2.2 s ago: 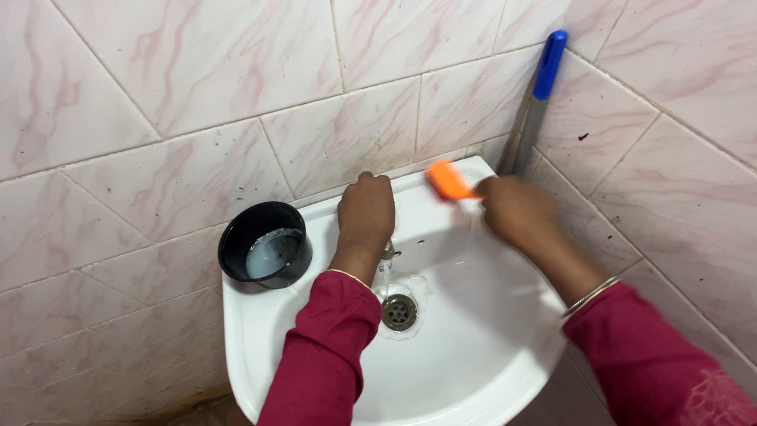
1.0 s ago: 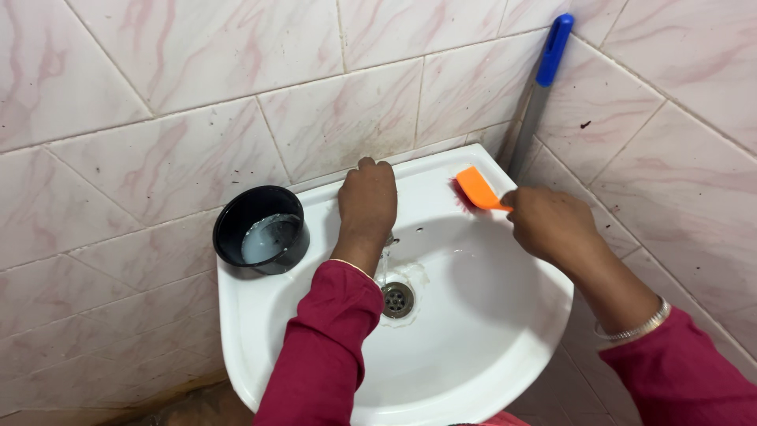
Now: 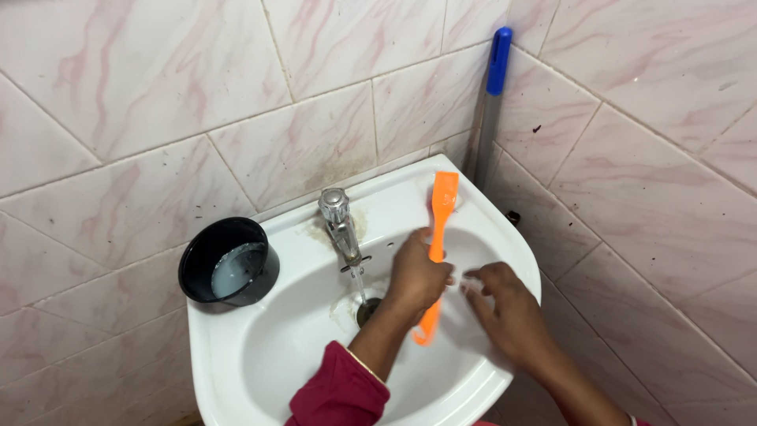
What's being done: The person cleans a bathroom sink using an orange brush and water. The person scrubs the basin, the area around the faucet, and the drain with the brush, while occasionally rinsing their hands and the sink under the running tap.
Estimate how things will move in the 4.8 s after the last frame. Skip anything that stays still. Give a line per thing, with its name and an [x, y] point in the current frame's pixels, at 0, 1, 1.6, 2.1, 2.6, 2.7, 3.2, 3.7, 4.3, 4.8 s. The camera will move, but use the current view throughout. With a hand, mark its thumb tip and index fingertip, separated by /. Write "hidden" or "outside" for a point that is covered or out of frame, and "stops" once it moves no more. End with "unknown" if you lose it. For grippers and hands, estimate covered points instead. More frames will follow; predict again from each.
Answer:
orange scrub brush: [436, 248] [431, 212] [434, 190] [438, 188] [410, 170] [417, 174] [435, 203] [422, 220] [420, 212] [453, 204]
left hand: [453, 265]/[436, 231] [404, 220]/[409, 224] [425, 193]/[426, 187] [425, 191]/[424, 185] [389, 166]/[389, 166] [399, 169]/[400, 172] [415, 204]/[416, 208] [410, 228]/[406, 232] [401, 220]/[406, 224] [440, 211]/[431, 210]
right hand: [464, 292]/[467, 270] [479, 291]/[473, 277] [477, 299]/[473, 281] [479, 298]/[474, 282] stops

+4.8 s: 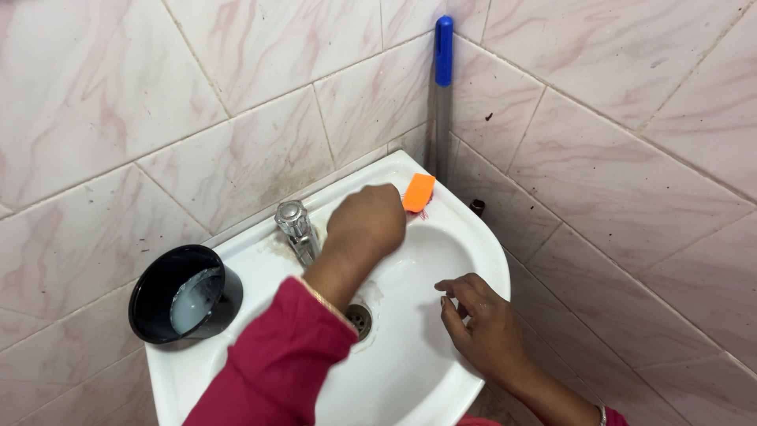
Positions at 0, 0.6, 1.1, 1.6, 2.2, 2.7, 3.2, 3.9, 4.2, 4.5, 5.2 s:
orange scrub brush: [407, 207] [435, 237] [416, 229] [447, 266] [410, 232] [435, 246] [462, 277] [425, 244] [417, 240] [419, 240] [398, 200]
left hand: [394, 216]/[386, 215] [410, 255]/[411, 254] [401, 249]/[403, 250] [417, 291]/[419, 283] [396, 250]/[394, 249] [412, 276]/[416, 268] [426, 297]/[429, 287] [409, 271]/[411, 265] [399, 260]/[401, 256] [398, 260]/[402, 258] [379, 214]/[381, 216]
right hand: [444, 302]/[439, 289] [446, 301]/[440, 289] [443, 306]/[437, 295] [421, 366]/[414, 340] [422, 359]/[418, 342] stops

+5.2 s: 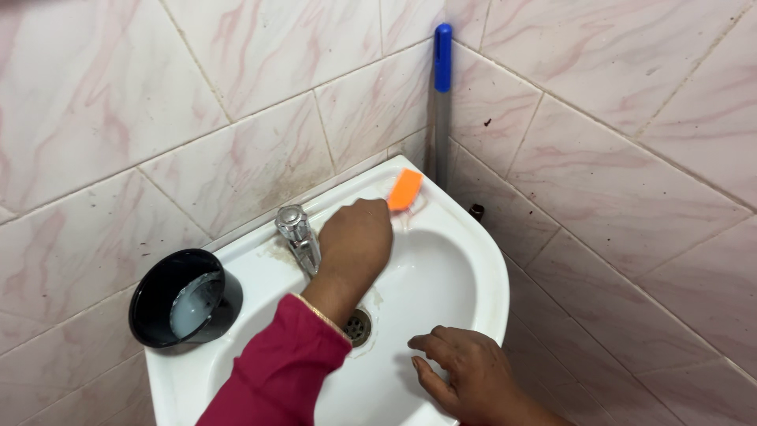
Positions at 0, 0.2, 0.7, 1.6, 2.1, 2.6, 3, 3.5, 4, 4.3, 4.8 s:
orange scrub brush: [393, 205] [385, 190] [385, 189] [397, 230] [388, 256] [295, 363] [307, 368] [294, 377] [358, 383] [407, 315] [375, 301]
chrome tap knob: [291, 219] [291, 219] [291, 219] [291, 219] [291, 219] [291, 219] [282, 230] [280, 231] [272, 228] stops
left hand: [374, 219]/[377, 221] [377, 212]/[379, 216] [370, 209]/[372, 211] [383, 253]/[383, 252] [373, 289]/[372, 280] [293, 382]/[285, 375] [309, 386]/[303, 376] [296, 396]/[289, 369] [367, 376]/[359, 356] [361, 376]/[343, 349] [284, 392]/[274, 383]
right hand: [419, 362]/[416, 346] [418, 363]/[415, 347] [418, 364]/[415, 348] [419, 364]/[417, 350] [421, 363]/[418, 347] [403, 355]/[395, 337] [292, 241]/[270, 231] [282, 241]/[292, 218] [356, 367]/[347, 369] [432, 343]/[402, 311] [402, 299]/[378, 298]

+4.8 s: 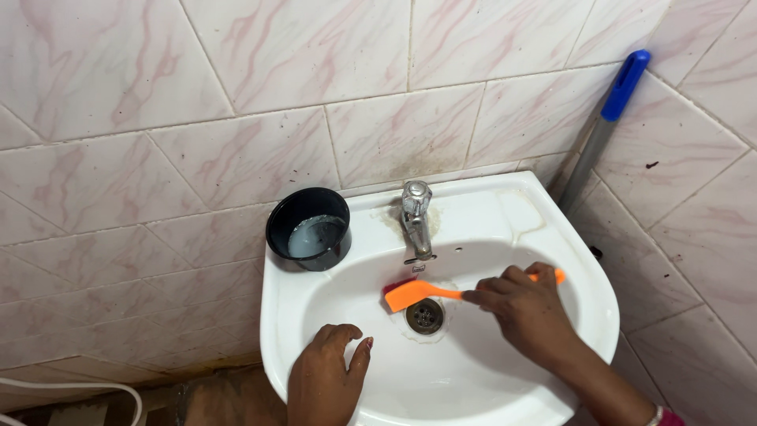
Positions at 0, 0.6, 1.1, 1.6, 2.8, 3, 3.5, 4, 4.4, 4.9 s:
orange scrub brush: [466, 296] [505, 286] [524, 280] [511, 280] [488, 254] [486, 250] [491, 262] [507, 258] [509, 240] [502, 234]
left hand: [366, 344]/[357, 332] [368, 347]/[359, 342] stops
right hand: [494, 303]/[471, 294] [534, 302]/[514, 286] [548, 300]/[538, 289] [538, 300]/[525, 286] [478, 259]/[481, 244] [472, 253]/[474, 236] [483, 268]/[487, 254] [508, 293]/[498, 230] [521, 273]/[522, 225] [515, 264]/[515, 231]

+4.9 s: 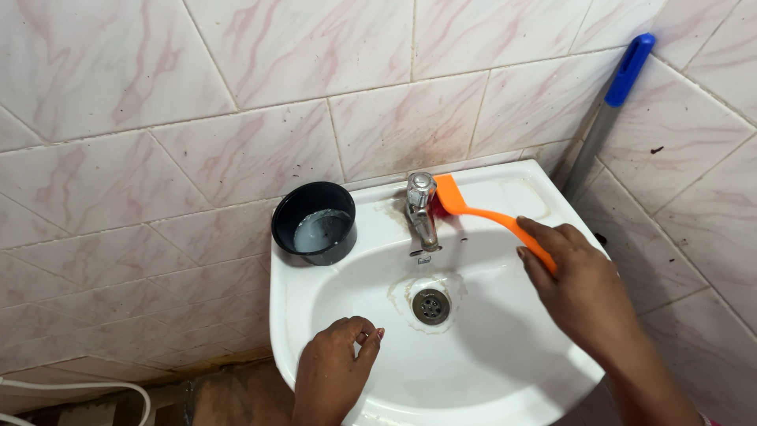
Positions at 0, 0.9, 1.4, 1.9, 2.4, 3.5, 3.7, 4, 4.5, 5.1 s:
orange scrub brush: [509, 224] [510, 221] [513, 227] [513, 222] [503, 210] [507, 221] [511, 215] [542, 219] [547, 228] [550, 262]
right hand: [523, 253]/[522, 220] [525, 246]/[526, 217] [533, 258]/[530, 221] [532, 252]/[529, 218] [515, 235]/[512, 205] [524, 249]/[518, 217] [515, 238]/[526, 217] [566, 242]/[573, 221] [567, 258]/[575, 234] [583, 298]/[591, 277]

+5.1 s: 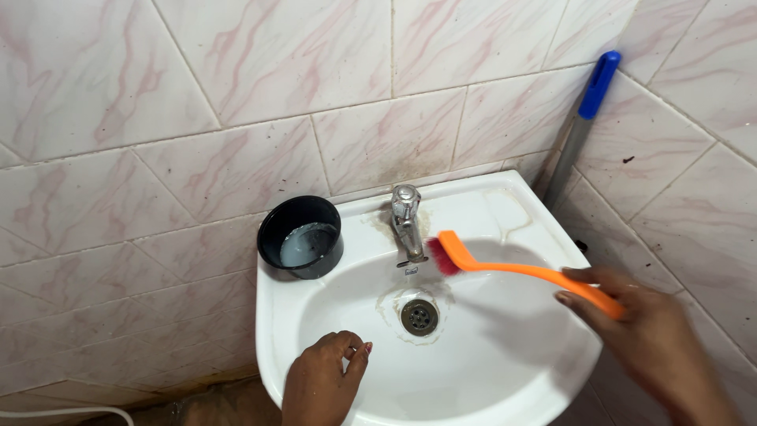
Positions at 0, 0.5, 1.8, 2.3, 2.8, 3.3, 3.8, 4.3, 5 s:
orange scrub brush: [533, 271] [495, 322] [487, 326] [471, 329] [521, 306] [506, 319] [501, 334] [504, 319] [444, 318]
right hand: [565, 305]/[573, 285] [523, 343]/[504, 311] [502, 339]/[487, 312] [482, 345]/[476, 321] [540, 324]/[527, 302] [521, 340]/[510, 314] [511, 354]/[518, 337] [514, 334]/[504, 304] [474, 329]/[456, 313]

